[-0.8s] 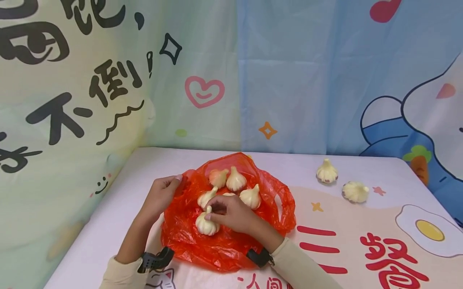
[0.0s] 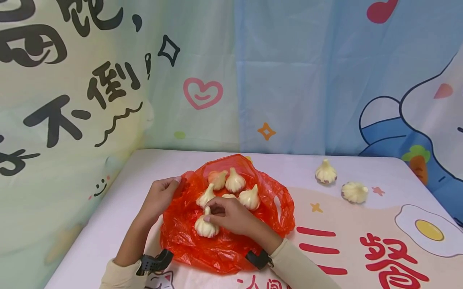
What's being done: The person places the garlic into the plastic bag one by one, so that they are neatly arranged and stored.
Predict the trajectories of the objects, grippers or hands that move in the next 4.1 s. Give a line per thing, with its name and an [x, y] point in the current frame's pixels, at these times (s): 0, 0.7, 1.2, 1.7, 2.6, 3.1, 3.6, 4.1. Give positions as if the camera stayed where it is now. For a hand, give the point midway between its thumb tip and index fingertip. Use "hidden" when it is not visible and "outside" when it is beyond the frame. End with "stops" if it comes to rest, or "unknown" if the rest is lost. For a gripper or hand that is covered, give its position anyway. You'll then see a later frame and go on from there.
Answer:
right hand: [211, 212] [211, 206] [212, 203] [216, 198] [257, 176] [279, 176] [313, 178] [346, 176]

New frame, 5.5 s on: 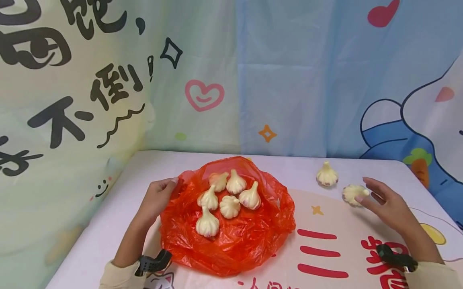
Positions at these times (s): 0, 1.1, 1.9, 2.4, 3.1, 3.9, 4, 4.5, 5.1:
white garlic bulb: [354, 195] [355, 199] [355, 194] [347, 189] [321, 190] [285, 192] [280, 194] [262, 198] [242, 205]
right hand: [360, 186] [360, 190] [360, 186] [355, 181] [329, 181] [293, 183] [288, 184] [270, 188] [248, 195]

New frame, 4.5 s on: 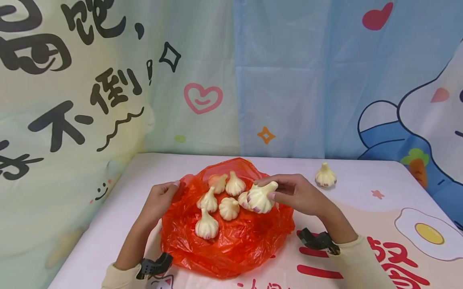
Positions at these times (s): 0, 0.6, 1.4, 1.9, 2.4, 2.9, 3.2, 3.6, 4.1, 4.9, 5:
white garlic bulb: [260, 198] [241, 206] [230, 216] [229, 222] [230, 223] [231, 223] [232, 230] stops
right hand: [268, 189] [247, 196] [236, 207] [233, 213] [235, 213] [237, 209] [241, 203] [249, 192] [270, 174] [326, 167] [332, 166]

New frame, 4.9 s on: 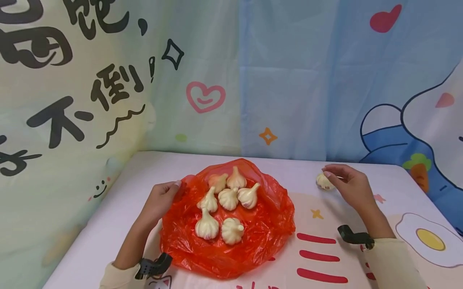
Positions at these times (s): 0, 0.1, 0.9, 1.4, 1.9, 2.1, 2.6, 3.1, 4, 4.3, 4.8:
white garlic bulb: [325, 181] [325, 181] [325, 181] [324, 183] [319, 185] [317, 184] [308, 178] [301, 175] [269, 177] [253, 189] [239, 198]
right hand: [328, 169] [335, 169] [334, 159] [327, 170] [323, 171] [321, 170] [311, 164] [304, 162] [274, 166] [259, 177] [242, 185]

